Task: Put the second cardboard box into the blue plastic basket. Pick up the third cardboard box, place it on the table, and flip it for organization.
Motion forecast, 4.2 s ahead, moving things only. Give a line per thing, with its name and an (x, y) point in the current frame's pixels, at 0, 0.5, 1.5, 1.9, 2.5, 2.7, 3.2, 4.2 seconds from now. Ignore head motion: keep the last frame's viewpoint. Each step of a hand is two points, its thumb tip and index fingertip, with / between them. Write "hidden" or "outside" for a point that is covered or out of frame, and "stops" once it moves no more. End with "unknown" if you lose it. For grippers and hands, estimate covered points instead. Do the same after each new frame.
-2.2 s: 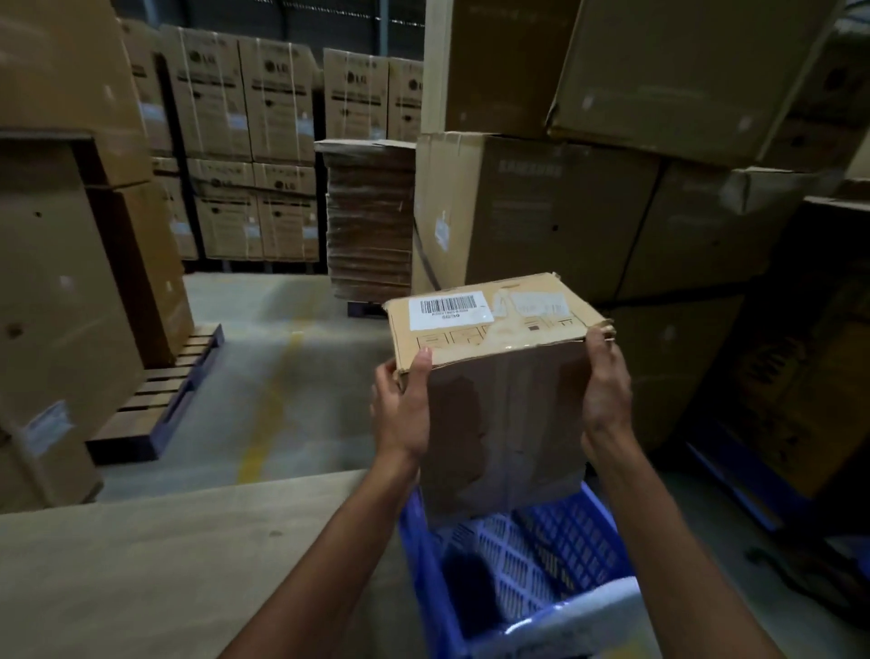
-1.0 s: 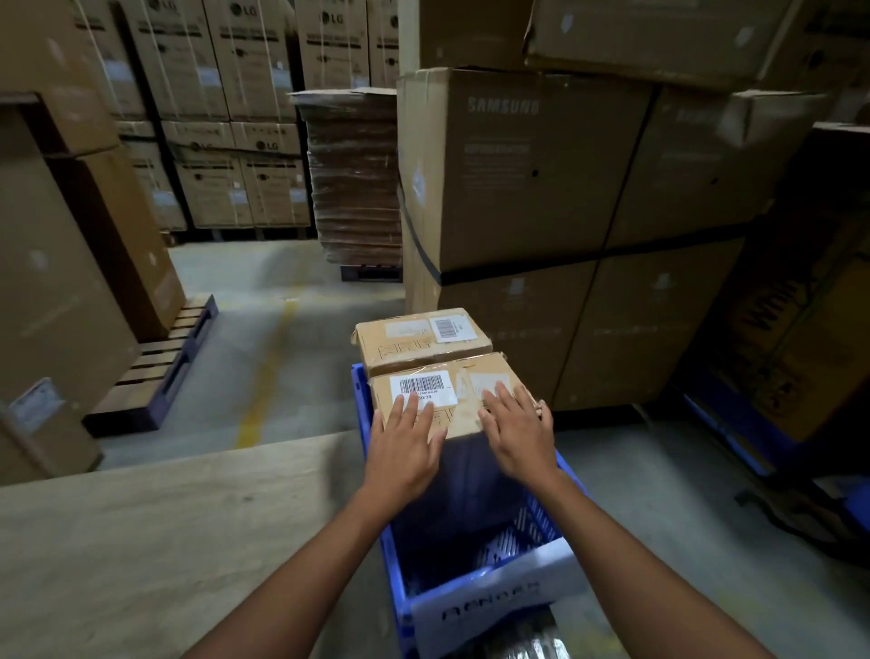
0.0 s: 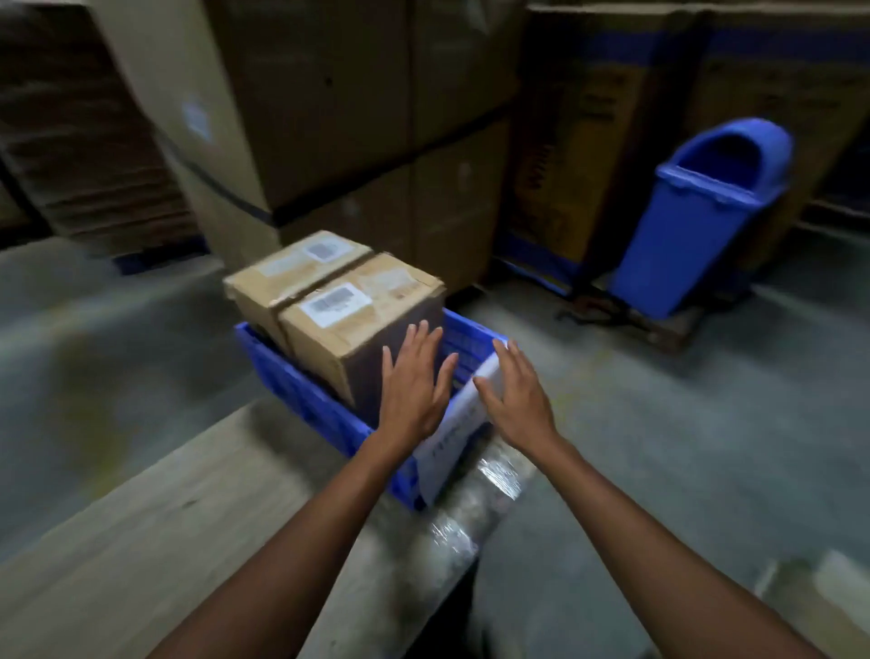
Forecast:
PICO cardboard box with torn pale patches: (818, 611) (818, 611) outside outside outside outside outside outside
left hand: (451, 355)/(437, 327) (728, 473)/(737, 486) outside/(849, 635) (820, 587)/(813, 614) outside outside outside outside
right hand: (476, 376)/(497, 346) (822, 568)/(848, 556) outside outside outside outside (367, 656)/(372, 606) (247, 634)/(262, 591)

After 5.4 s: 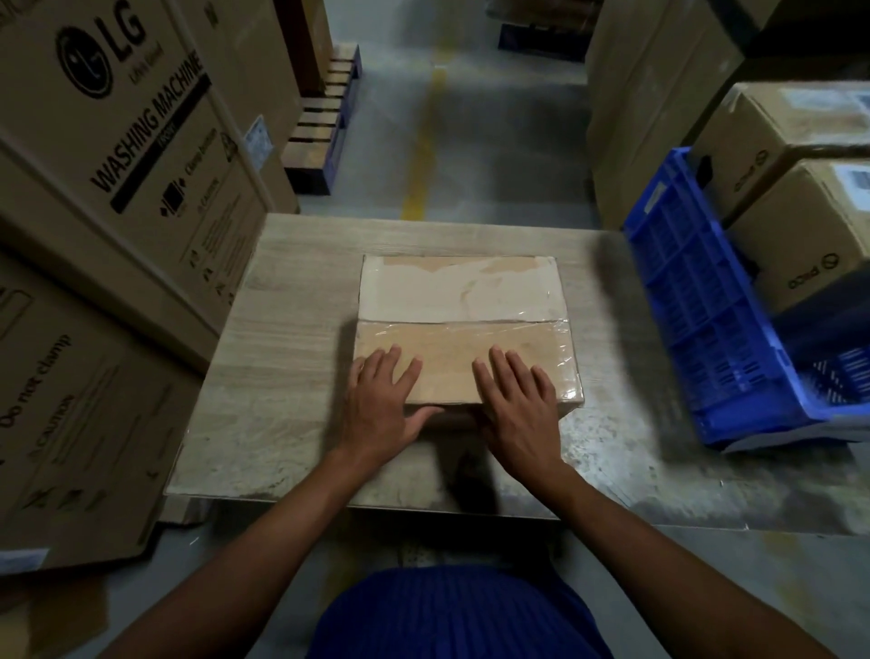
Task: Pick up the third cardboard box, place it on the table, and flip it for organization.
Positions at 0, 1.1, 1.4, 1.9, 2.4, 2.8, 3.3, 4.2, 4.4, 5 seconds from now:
PICO cardboard box with torn pale patches: (465, 333) (465, 333) (465, 333) (465, 333) (465, 333) (465, 333) (465, 333) (469, 338) (469, 306) (470, 313)
left hand: (429, 413)/(409, 362) (442, 366)/(422, 313) (440, 335)/(424, 304) (446, 323)/(410, 278) (443, 315)/(413, 277) (447, 313)/(431, 262) (447, 314)/(426, 266) (381, 242)/(364, 259) (361, 217)/(348, 248) (379, 307)/(356, 285)
right hand: (484, 415)/(484, 364) (438, 373)/(451, 323) (439, 359)/(453, 327) (463, 329)/(506, 295) (491, 318)/(521, 277) (482, 312)/(496, 269) (497, 307)/(529, 274) (558, 265)/(595, 264) (597, 237)/(605, 263) (569, 310)/(600, 302)

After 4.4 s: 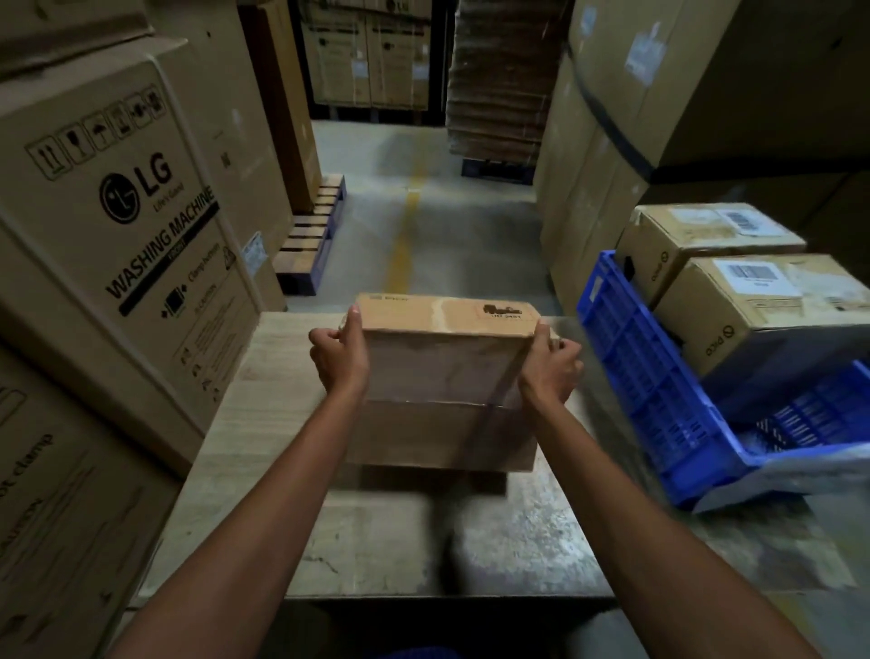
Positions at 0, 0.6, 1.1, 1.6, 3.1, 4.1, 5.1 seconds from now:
PICO cardboard box with torn pale patches: (444, 380) (446, 387) (446, 380) (446, 380) (446, 380) (448, 381) (439, 398)
left hand: (352, 311)/(340, 336) (367, 385)/(347, 366) (400, 430)/(399, 382) (431, 420)/(402, 348) (469, 412)/(456, 373) (394, 338)/(350, 320) (358, 388)/(342, 397)
right hand: (545, 320)/(556, 341) (530, 381)/(556, 373) (453, 418)/(461, 384) (412, 410)/(423, 357) (474, 374)/(495, 368) (500, 367)/(527, 343) (522, 399)/(540, 405)

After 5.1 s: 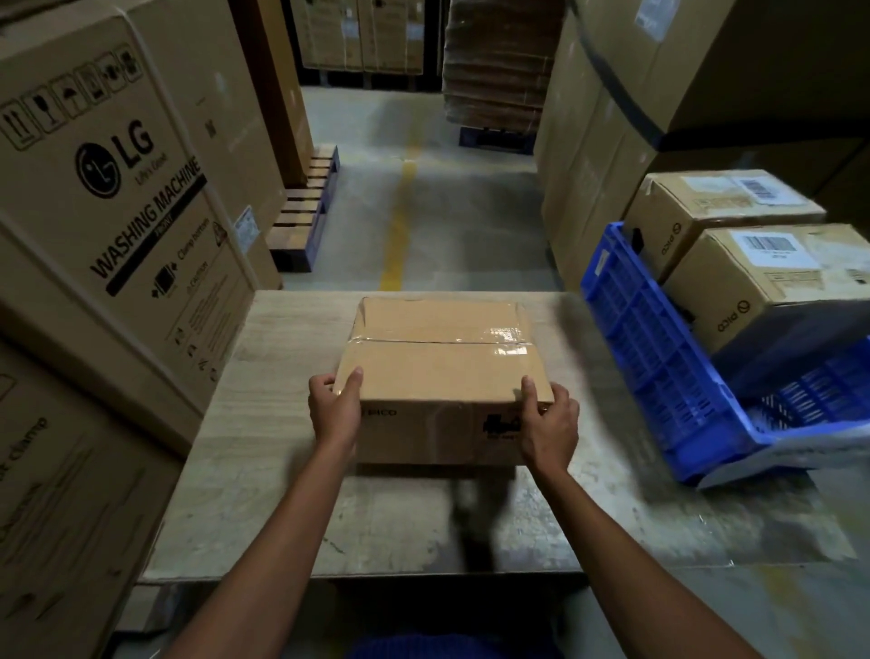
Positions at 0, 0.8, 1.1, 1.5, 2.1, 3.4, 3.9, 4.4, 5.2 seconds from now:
PICO cardboard box with torn pale patches: (443, 380) (426, 375) (426, 375) (426, 375) (426, 375) (426, 375) (426, 375) (454, 369) (453, 360)
left hand: (358, 370)/(342, 378) (388, 432)/(376, 397) (378, 437)/(367, 395) (391, 429)/(375, 369) (396, 382)/(389, 350) (468, 409)/(464, 392) (436, 397)/(414, 363) (377, 324)/(347, 313) (381, 370)/(383, 354)
right hand: (528, 379)/(546, 384) (403, 440)/(402, 397) (387, 428)/(400, 402) (378, 412)/(393, 361) (392, 388)/(400, 356) (484, 405)/(493, 397) (470, 410)/(508, 377) (517, 341)/(560, 330) (434, 392)/(434, 350)

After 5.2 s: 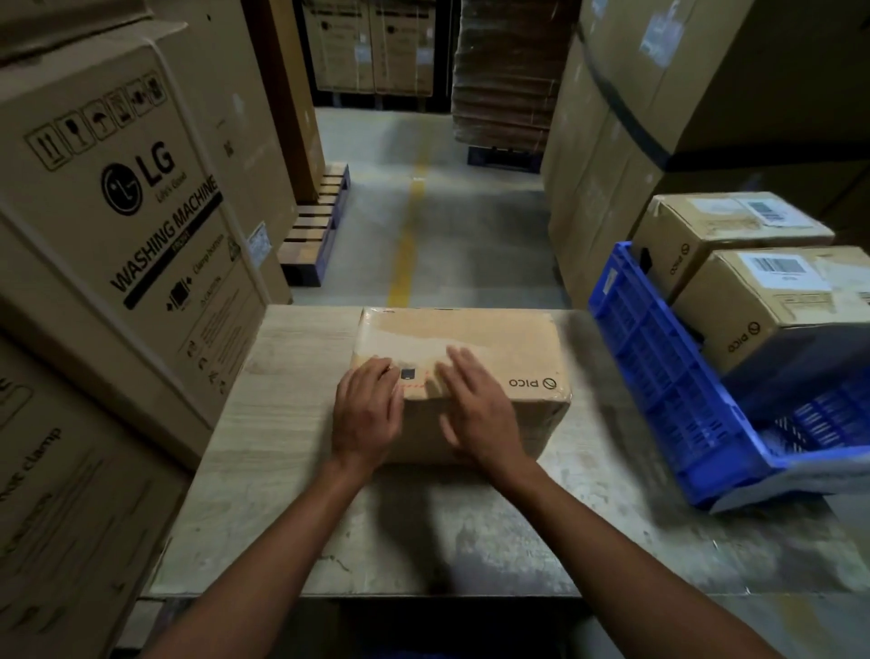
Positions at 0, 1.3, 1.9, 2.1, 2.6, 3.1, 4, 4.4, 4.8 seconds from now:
PICO cardboard box with torn pale patches: (459, 378) (459, 378) (459, 378) (464, 380) (456, 340) (412, 404) (454, 363) stops
left hand: (392, 386)/(394, 370) (479, 378)/(472, 348) (470, 368)/(448, 331) (407, 347)/(376, 324) (395, 375)/(357, 362) (376, 251)/(383, 263) (449, 396)/(432, 370) (446, 380)/(437, 356) (451, 343)/(442, 313)
right hand: (444, 409)/(444, 367) (478, 356)/(495, 327) (505, 364)/(540, 346) (522, 355)/(555, 363) (548, 276)/(548, 270) (492, 296)/(479, 294) (468, 391)/(473, 370) (470, 382)/(472, 359) (457, 349)/(462, 316)

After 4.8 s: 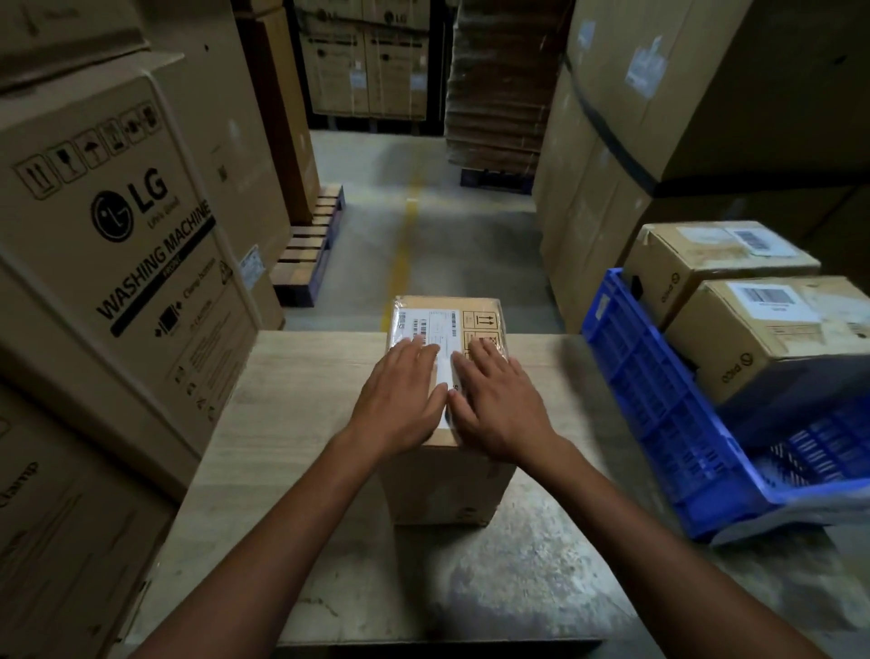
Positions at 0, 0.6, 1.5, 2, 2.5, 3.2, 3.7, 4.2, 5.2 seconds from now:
PICO cardboard box with torn pale patches: (446, 401) (446, 401) (445, 417) (438, 462) (435, 456) (438, 408) stops
left hand: (443, 378)/(434, 346) (454, 336)/(443, 309) (323, 339)/(381, 350) (348, 417)/(388, 436) (393, 386)/(412, 406) (373, 352)/(418, 362) (380, 382)/(386, 376) (430, 410)/(418, 390) (430, 336)/(426, 321)
right hand: (450, 386)/(454, 350) (457, 347)/(467, 327) (561, 355)/(507, 359) (516, 439)/(483, 466) (509, 384)/(467, 408) (519, 367)/(469, 378) (468, 398)/(473, 375) (440, 423)/(445, 407) (435, 345)/(445, 352)

